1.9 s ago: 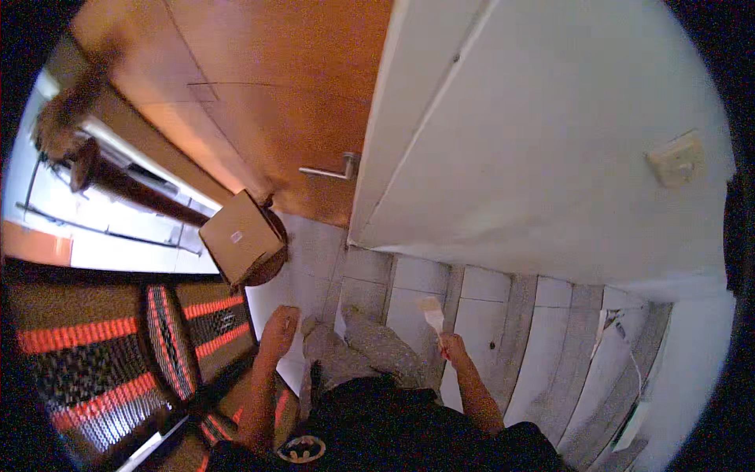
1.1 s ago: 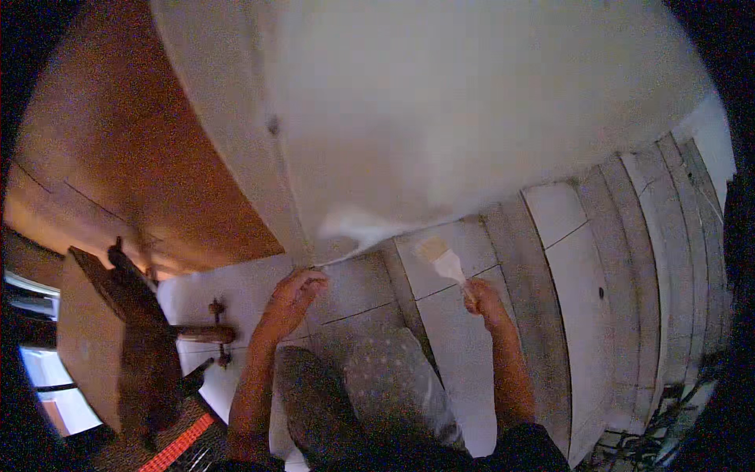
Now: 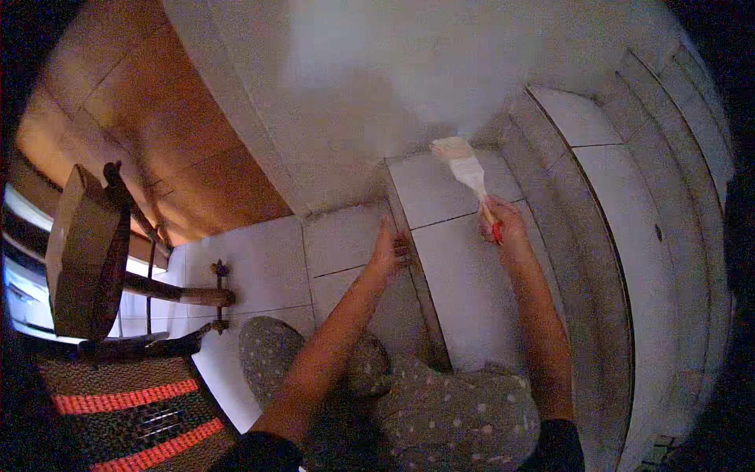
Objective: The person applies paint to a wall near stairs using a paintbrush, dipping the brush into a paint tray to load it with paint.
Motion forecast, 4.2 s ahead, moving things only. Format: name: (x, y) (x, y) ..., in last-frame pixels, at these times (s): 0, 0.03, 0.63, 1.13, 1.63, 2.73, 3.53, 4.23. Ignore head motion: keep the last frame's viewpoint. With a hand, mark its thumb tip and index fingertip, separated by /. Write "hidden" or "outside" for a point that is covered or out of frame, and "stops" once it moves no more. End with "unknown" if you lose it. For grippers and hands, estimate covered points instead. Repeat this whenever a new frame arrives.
wide paintbrush with pale bristles and red-tipped handle: (472, 178) (471, 180) (476, 208) (376, 243) (339, 234) (337, 234) (354, 238) (379, 218)
left hand: (385, 216)/(406, 233) (386, 216)/(406, 233) (336, 206)/(350, 206) (212, 270)/(231, 265) (286, 259)/(274, 252) (296, 255)/(281, 250) (303, 257)/(288, 251) (306, 262)/(293, 255)
right hand: (488, 200)/(482, 211) (487, 201)/(481, 212) (480, 241)/(472, 241) (374, 253)/(372, 256) (345, 243)/(342, 249) (337, 251)/(337, 250) (359, 253)/(360, 252) (379, 235)/(380, 236)

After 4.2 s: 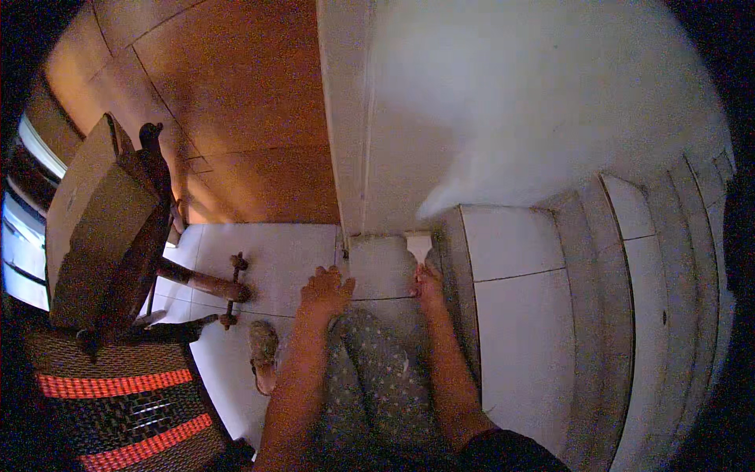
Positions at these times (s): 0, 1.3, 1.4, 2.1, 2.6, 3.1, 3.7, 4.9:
wide paintbrush with pale bristles and red-tipped handle: (420, 254) (427, 262) (422, 267) (388, 259) (406, 251) (399, 269) (402, 255) (387, 256)
right hand: (417, 270)/(416, 271) (421, 282)/(421, 278) (414, 290)/(422, 278) (396, 285)/(399, 267) (393, 270)/(400, 255) (399, 286)/(398, 289) (401, 269)/(398, 269) (390, 266)/(388, 269)

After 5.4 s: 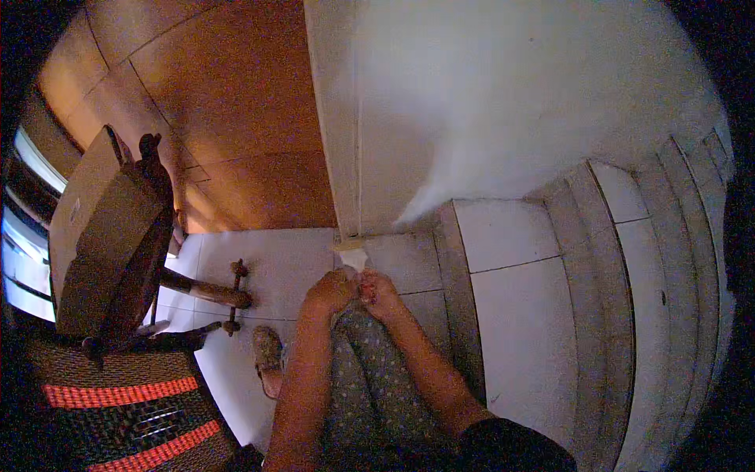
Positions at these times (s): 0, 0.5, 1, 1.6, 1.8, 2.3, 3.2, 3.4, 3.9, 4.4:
wide paintbrush with pale bristles and red-tipped handle: (355, 262) (380, 247) (387, 247) (423, 275) (412, 270) (379, 259) (388, 257) (381, 244) (384, 255) (412, 259)
left hand: (357, 280)/(343, 279) (360, 283)/(345, 279) (356, 281)/(340, 283) (357, 270)/(348, 263) (330, 260)/(323, 255) (332, 278)/(321, 277) (348, 276)/(333, 271) (344, 279)/(330, 273) (348, 276)/(333, 276) (339, 277)/(324, 277)
right hand: (364, 272)/(360, 276) (381, 258)/(380, 262) (390, 261)/(386, 261) (433, 300)/(424, 301) (424, 295)/(414, 300) (381, 268)/(377, 281) (384, 267)/(382, 274) (379, 256)/(378, 263) (385, 266)/(383, 272) (408, 274)/(406, 278)

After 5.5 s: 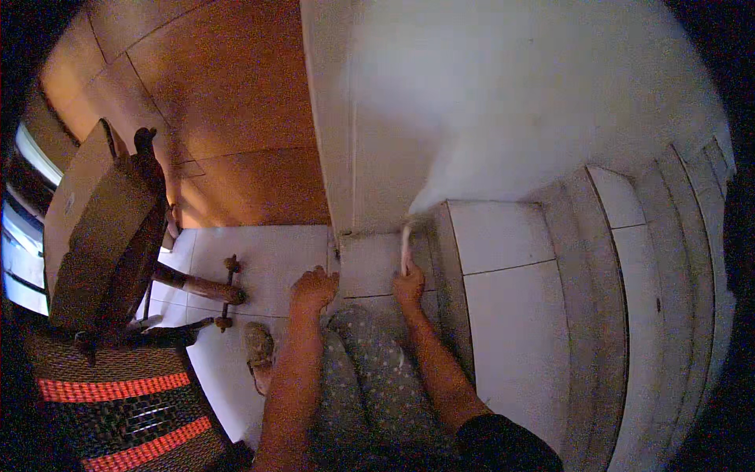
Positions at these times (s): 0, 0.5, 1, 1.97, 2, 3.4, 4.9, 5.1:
wide paintbrush with pale bristles and red-tipped handle: (405, 249) (415, 255) (401, 246) (324, 243) (326, 241) (392, 241) (392, 240) (407, 246)
right hand: (395, 275)/(400, 261) (404, 279)/(413, 259) (396, 274)/(400, 252) (338, 272)/(339, 255) (341, 274)/(342, 256) (384, 270)/(393, 251) (389, 268)/(392, 247) (396, 277)/(408, 254)

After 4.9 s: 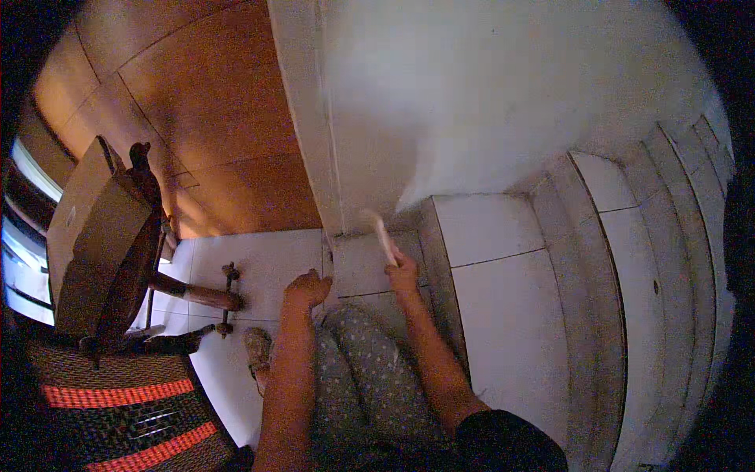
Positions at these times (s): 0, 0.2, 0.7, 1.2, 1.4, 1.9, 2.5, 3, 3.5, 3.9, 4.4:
wide paintbrush with pale bristles and red-tipped handle: (386, 241) (400, 245) (364, 251) (376, 253) (404, 227) (383, 225) (444, 205) (402, 250) (459, 203) (433, 209) (410, 200)
left hand: (327, 280)/(309, 277) (324, 282)/(308, 276) (333, 277)/(316, 276) (319, 284)/(304, 280) (323, 279)/(314, 276) (311, 281)/(305, 283) (332, 283)/(324, 278) (332, 288)/(320, 279) (337, 282)/(325, 278) stops
right hand: (384, 268)/(386, 248) (391, 276)/(402, 254) (365, 277)/(365, 258) (373, 268)/(371, 261) (405, 246)/(406, 237) (384, 249)/(379, 261) (439, 233)/(425, 246) (407, 255)/(401, 269) (456, 231)/(448, 242) (419, 241)/(437, 224) (367, 221)/(396, 205)

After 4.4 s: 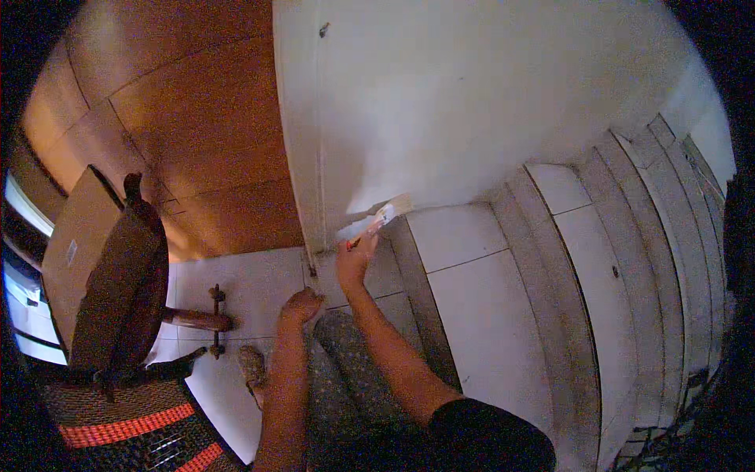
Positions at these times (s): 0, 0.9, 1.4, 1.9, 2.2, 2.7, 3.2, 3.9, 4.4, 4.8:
wide paintbrush with pale bristles and red-tipped handle: (380, 219) (393, 232) (370, 251) (356, 270) (382, 255) (395, 202) (381, 246) (367, 244) (375, 228) (344, 259)
right hand: (342, 240)/(367, 225) (379, 263)/(392, 241) (373, 290)/(379, 263) (366, 292)/(363, 267) (382, 280)/(383, 259) (410, 236)/(399, 219) (392, 251)/(388, 257) (380, 257)/(369, 259) (380, 250)/(369, 253) (351, 273)/(343, 277)

